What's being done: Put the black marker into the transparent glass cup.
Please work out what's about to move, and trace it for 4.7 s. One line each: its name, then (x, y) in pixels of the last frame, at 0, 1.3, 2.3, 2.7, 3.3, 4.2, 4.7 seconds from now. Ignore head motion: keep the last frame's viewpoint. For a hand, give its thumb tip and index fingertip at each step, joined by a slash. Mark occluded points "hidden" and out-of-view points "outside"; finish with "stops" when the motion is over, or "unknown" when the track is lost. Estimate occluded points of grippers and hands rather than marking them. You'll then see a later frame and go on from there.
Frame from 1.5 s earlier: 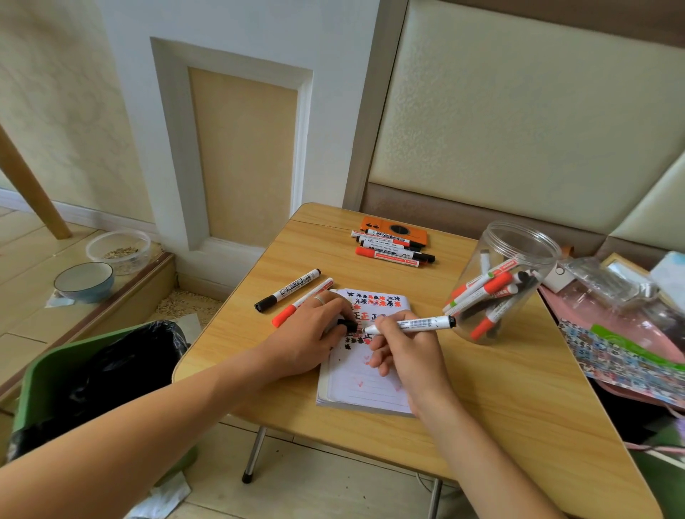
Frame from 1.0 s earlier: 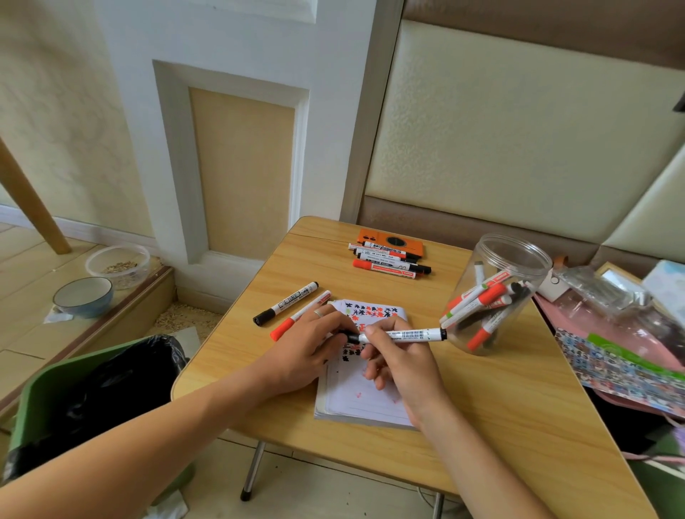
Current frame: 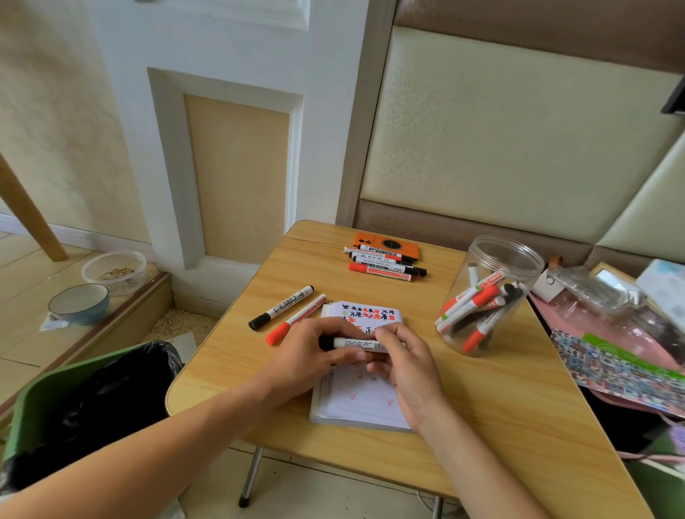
black-capped white marker: (362, 345) (529, 217) hidden hidden hidden hidden hidden
black-capped white marker: (386, 254) hidden hidden hidden hidden (373, 273) (379, 282)
black-capped white marker: (390, 266) (390, 266) (390, 266) (369, 259) (364, 284) (376, 300) (376, 300)
red-capped white marker: (372, 254) (372, 254) (372, 254) (364, 248) (354, 261) (365, 277) (365, 277)
black-capped white marker: (381, 260) (381, 260) (381, 260) (368, 253) (357, 270) (384, 288) (384, 288)
left hand: (367, 353)/(367, 336) (349, 347)/(358, 344) (341, 335)/(352, 335) (345, 332)/(355, 331) (348, 334)/(355, 330) (349, 333)/(355, 328) (351, 327)/(352, 311)
right hand: (376, 331)/(371, 337) (551, 199)/(561, 192) (383, 267)/(385, 244) (367, 255)/(385, 240) (369, 266)/(379, 262) (380, 277)/(378, 269) (370, 283)/(368, 287)

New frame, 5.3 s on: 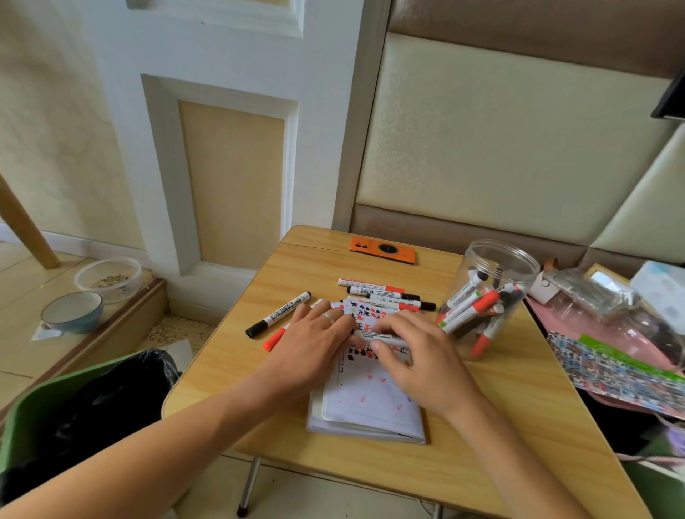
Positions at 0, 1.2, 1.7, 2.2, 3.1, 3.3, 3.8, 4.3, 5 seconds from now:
black-capped white marker: (380, 339) (374, 348) (391, 349) (401, 344) (388, 353) stops
left hand: (357, 328)/(348, 333) (352, 330)/(347, 344) (347, 358)/(350, 340) (350, 383)/(358, 328) (353, 394)/(359, 334) (352, 395)/(358, 334) (353, 394)/(358, 335) (352, 395)/(358, 336) (338, 354)/(345, 332)
right hand: (374, 340)/(373, 334) (355, 347)/(361, 339) (392, 329)/(383, 322) (378, 343)/(375, 343) (352, 355)/(363, 365) stops

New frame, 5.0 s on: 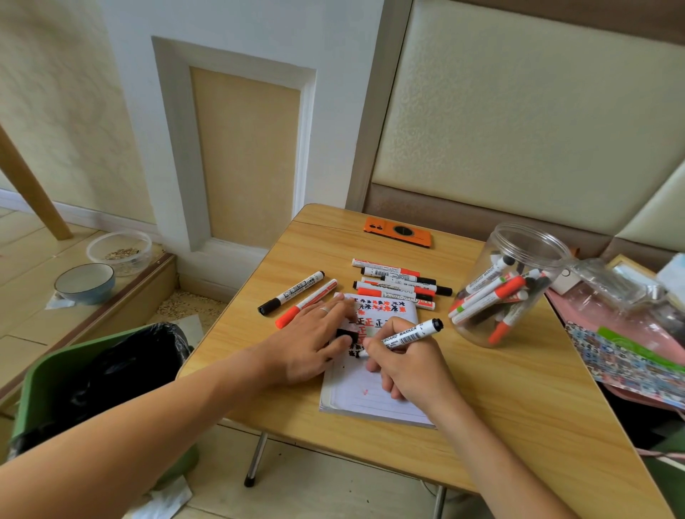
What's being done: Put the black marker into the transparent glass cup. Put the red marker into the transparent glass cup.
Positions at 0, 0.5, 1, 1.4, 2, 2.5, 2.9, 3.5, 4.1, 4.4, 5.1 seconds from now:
black-capped white marker: (405, 337) (411, 331) (406, 331) (389, 327) (369, 332) (373, 333) (472, 249) (546, 220) hidden hidden hidden
red-capped white marker: (395, 297) (395, 297) (395, 297) (395, 297) (395, 297) (395, 297) (395, 297) (395, 297) (395, 297) (395, 297) (383, 281)
left hand: (352, 335)/(359, 313) (346, 323)/(356, 323) (351, 321)/(359, 322) (348, 321)/(354, 321) (367, 337)/(369, 321) (368, 337)/(364, 326) (366, 338)/(370, 317) (363, 333)/(366, 325) (358, 329)/(364, 324) stops
right hand: (368, 338)/(375, 348) (374, 323)/(378, 333) (372, 328)/(380, 328) (394, 319)/(384, 316) (368, 335)/(371, 333) (373, 330)/(375, 339) (495, 230)/(507, 219) (576, 200)/(573, 190) (498, 215)/(490, 213) (406, 286)/(398, 287) (400, 292)/(397, 286)

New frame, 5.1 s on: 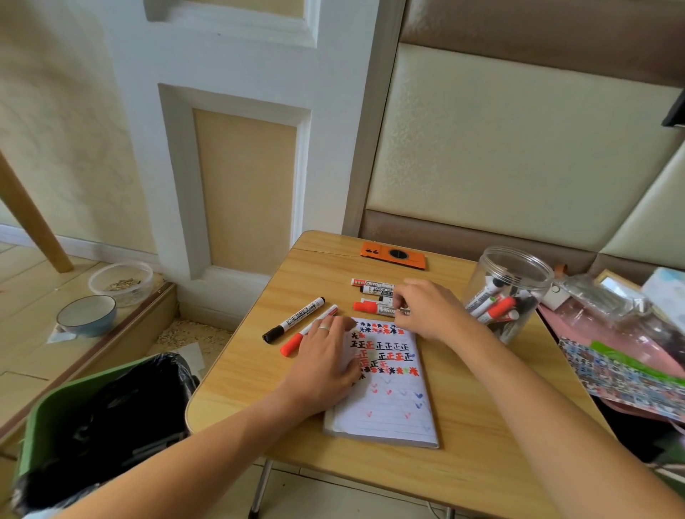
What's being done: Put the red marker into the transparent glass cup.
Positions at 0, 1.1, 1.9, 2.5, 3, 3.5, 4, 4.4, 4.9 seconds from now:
red-capped white marker: (382, 309) hidden (426, 351) (428, 360) (409, 362) stops
left hand: (359, 357)/(357, 325) (368, 347)/(355, 364) (362, 356)/(374, 337) (378, 397)/(382, 345) (378, 399)/(380, 346) (377, 398)/(379, 347) (377, 397)/(380, 346) (376, 398)/(380, 347) (375, 387)/(374, 336)
right hand: (397, 315)/(395, 309) (365, 363)/(372, 360) (419, 341)/(403, 321) (389, 352)/(391, 360) (381, 360)/(385, 368) (382, 358)/(384, 366) (381, 357)/(384, 367) (384, 364)/(387, 369) (379, 361)/(382, 370)

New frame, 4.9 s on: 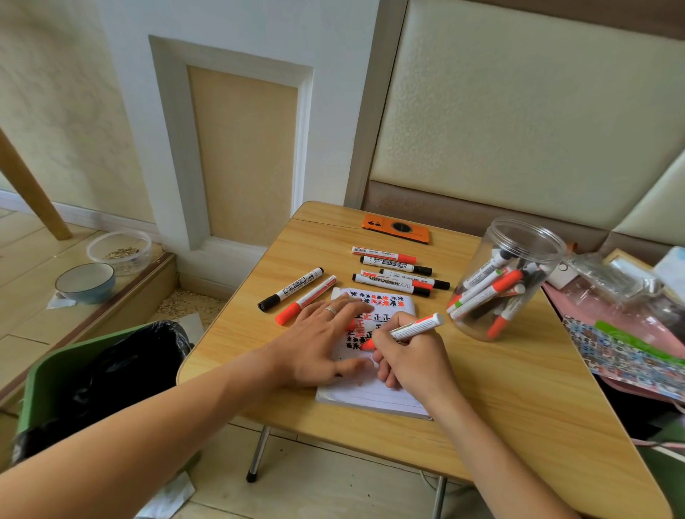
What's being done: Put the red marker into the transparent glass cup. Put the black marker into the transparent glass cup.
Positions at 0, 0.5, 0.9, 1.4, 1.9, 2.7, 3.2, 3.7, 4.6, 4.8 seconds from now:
red-capped white marker: (404, 332) (416, 326) (397, 323) (381, 322) (371, 322) (463, 252) (516, 226) hidden hidden hidden
black-capped white marker: (391, 285) (391, 285) (391, 285) (391, 285) (391, 285) (391, 285) (391, 285) (391, 285) (377, 284) (379, 254)
left hand: (372, 358)/(372, 307) (345, 324)/(351, 316) (353, 327)/(359, 322) (366, 328)/(366, 313) (366, 325)/(360, 318) (358, 330)/(368, 323) (357, 333)/(362, 328) (356, 332)/(362, 327) (352, 330)/(359, 324) (357, 328)/(361, 309)
right hand: (376, 333)/(380, 342) (388, 316)/(390, 325) (373, 314)/(378, 318) (389, 312)/(393, 318) (381, 315)/(386, 327) (479, 241)/(500, 218) (531, 206)/(538, 192) (485, 228)/(502, 235) (398, 287)/(396, 283) (393, 276)/(399, 271)

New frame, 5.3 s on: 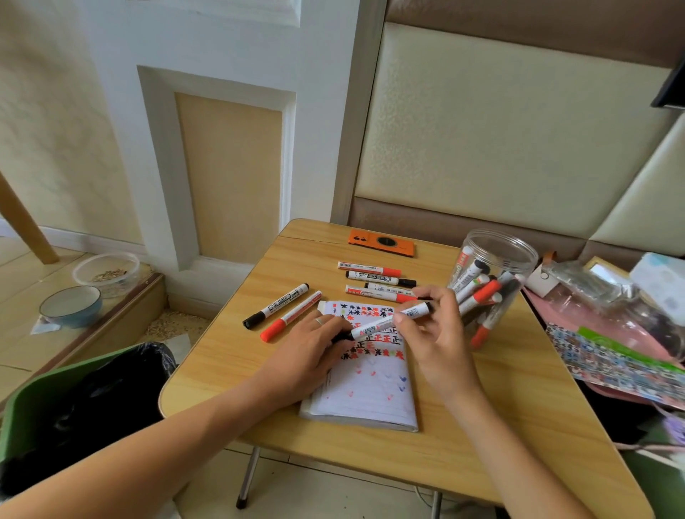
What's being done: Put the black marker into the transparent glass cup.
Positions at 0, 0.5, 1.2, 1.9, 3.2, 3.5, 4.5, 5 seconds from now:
black-capped white marker: (384, 322) (387, 348) (364, 347) (405, 335) (396, 343) (400, 342) (401, 343) (396, 345)
left hand: (352, 339)/(351, 334) (351, 334)/(341, 348) (348, 335)/(341, 346) (366, 368)/(367, 327) (364, 374)/(366, 331) (365, 376)/(366, 332) (366, 375)/(366, 333) (366, 374)/(363, 323)
right hand: (396, 316)/(409, 298) (353, 348)/(356, 341) (344, 346)/(357, 341) (400, 330)/(387, 305) (366, 347)/(370, 353) stops

